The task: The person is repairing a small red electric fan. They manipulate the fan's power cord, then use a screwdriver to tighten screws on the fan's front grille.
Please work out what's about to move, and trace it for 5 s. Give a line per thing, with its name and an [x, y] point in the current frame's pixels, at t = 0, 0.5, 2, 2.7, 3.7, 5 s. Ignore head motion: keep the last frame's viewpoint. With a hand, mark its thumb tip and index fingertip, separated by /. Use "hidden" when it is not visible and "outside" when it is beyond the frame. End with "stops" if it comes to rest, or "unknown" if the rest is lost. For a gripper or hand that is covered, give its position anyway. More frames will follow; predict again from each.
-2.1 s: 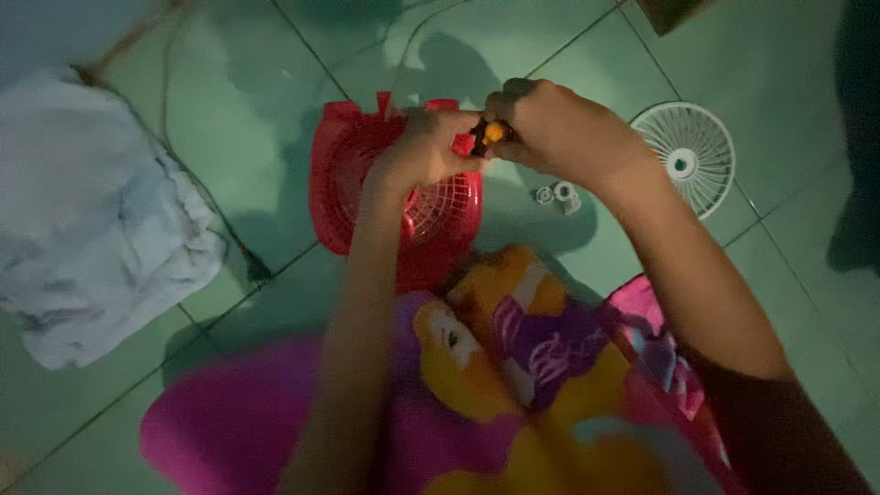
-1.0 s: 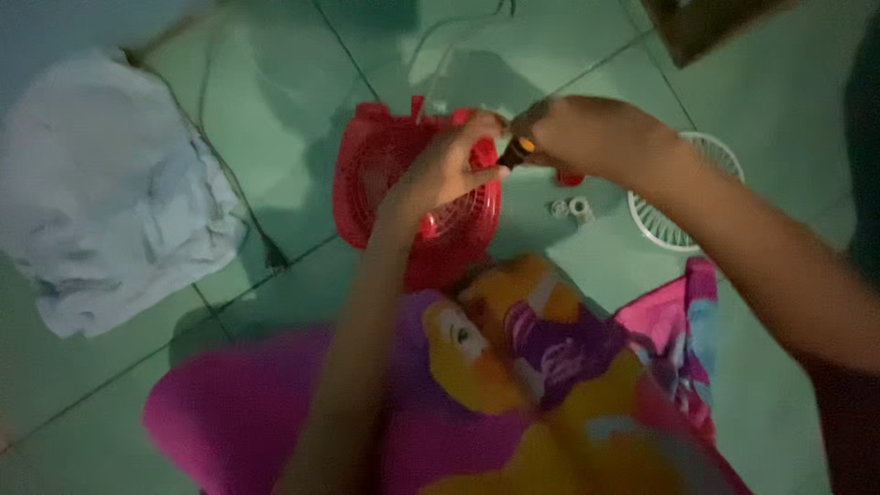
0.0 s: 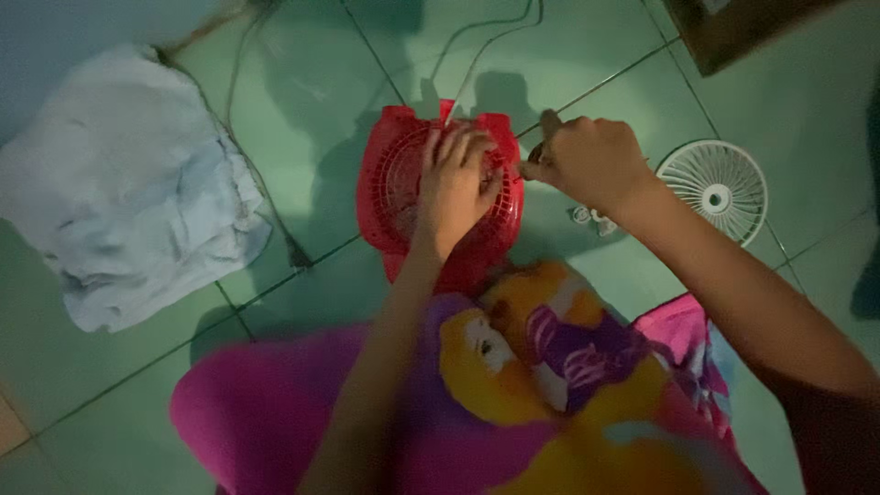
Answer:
red electric fan: [440, 195] [424, 189] [442, 194] [454, 203] [444, 184] [462, 170]
black and orange screwdriver: [538, 157] [610, 187] [558, 203] [656, 163] [639, 199] [642, 213]
left hand: [499, 169]/[489, 140] [456, 114]/[426, 86] [457, 104]/[453, 98] [474, 169]/[433, 100] [480, 248]/[490, 192] [523, 210]/[525, 150]
right hand: [520, 166]/[555, 145] [629, 149]/[613, 150] [541, 179]/[530, 180] [645, 163]/[655, 161] [615, 186]/[615, 181] [629, 198]/[629, 193]

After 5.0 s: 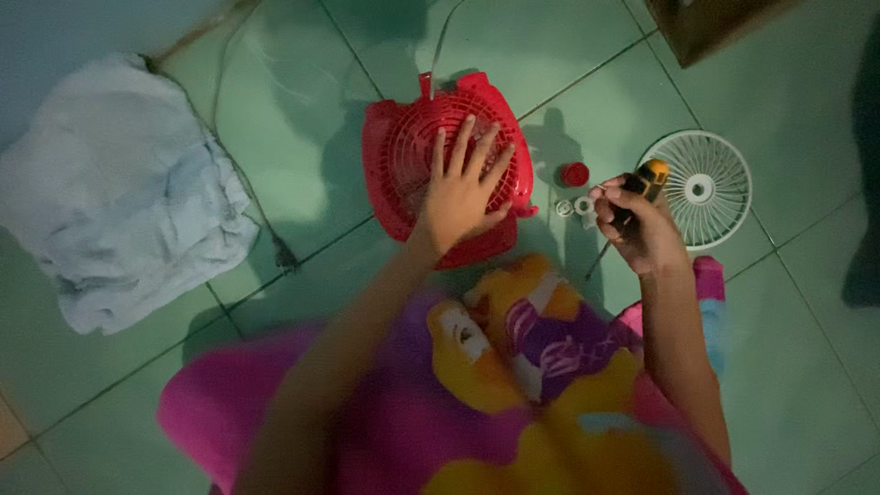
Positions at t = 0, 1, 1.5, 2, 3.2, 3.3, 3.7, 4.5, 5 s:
black and orange screwdriver: [627, 206] [618, 219] [700, 196] [686, 206] [572, 143] [541, 128] [443, 101] [370, 132] [380, 131]
small metal screw: [594, 197] [580, 208] [565, 202] [563, 206] [467, 151] [439, 149] hidden hidden hidden
left hand: [510, 206]/[510, 146] [561, 216]/[572, 201] [545, 203]/[559, 199] [546, 207]/[563, 196] [462, 162]/[464, 151] [438, 155]/[439, 146] [385, 169]/[369, 138] [391, 170]/[379, 163] [392, 171]/[383, 161]
right hand: [613, 192]/[613, 187] [619, 200]/[599, 203] [744, 191]/[700, 205] [726, 186]/[691, 215] [596, 122]/[558, 147] [557, 109]/[536, 129] [421, 100]/[431, 117] [355, 152]/[373, 128] [363, 150]/[378, 127]

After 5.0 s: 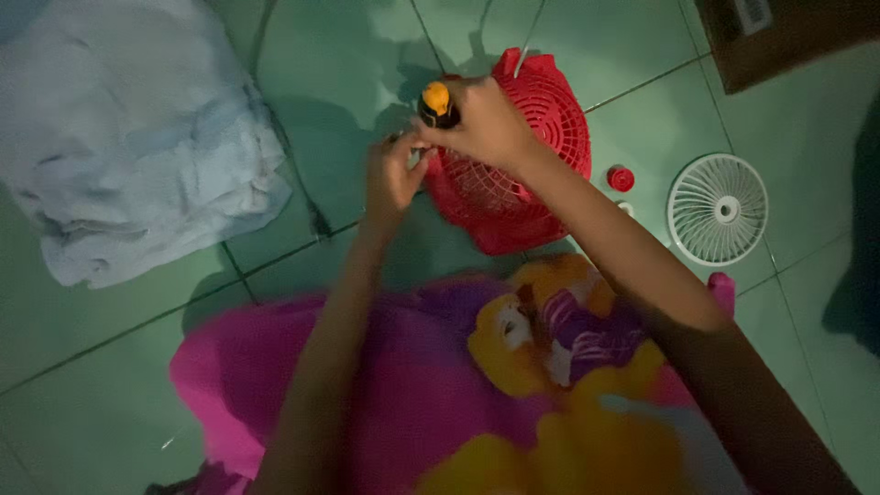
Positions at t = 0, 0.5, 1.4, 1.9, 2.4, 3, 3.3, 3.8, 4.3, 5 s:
red electric fan: [509, 153] [509, 153] [508, 159] [501, 150] [499, 149] [494, 148] stops
black and orange screwdriver: [439, 110] [444, 104] [448, 110] [440, 120] [439, 108] [404, 88] [394, 97] [404, 83] [394, 102] [395, 85]
left hand: [430, 153]/[423, 142] [417, 168]/[398, 133] [442, 196]/[421, 149] [470, 123]/[421, 92] [460, 138]/[441, 87] [444, 113]/[409, 75] [421, 116]/[419, 87] [442, 105]/[400, 59] [429, 117]/[403, 63] [435, 99]/[402, 63]
right hand: [419, 127]/[437, 106] [424, 124]/[434, 70] [444, 127]/[450, 106] [454, 117]/[459, 109] [442, 120]/[457, 106] [421, 128]/[438, 97] [413, 97]/[404, 95] [439, 90]/[447, 84] [407, 99]/[403, 99] [427, 95]/[430, 84]

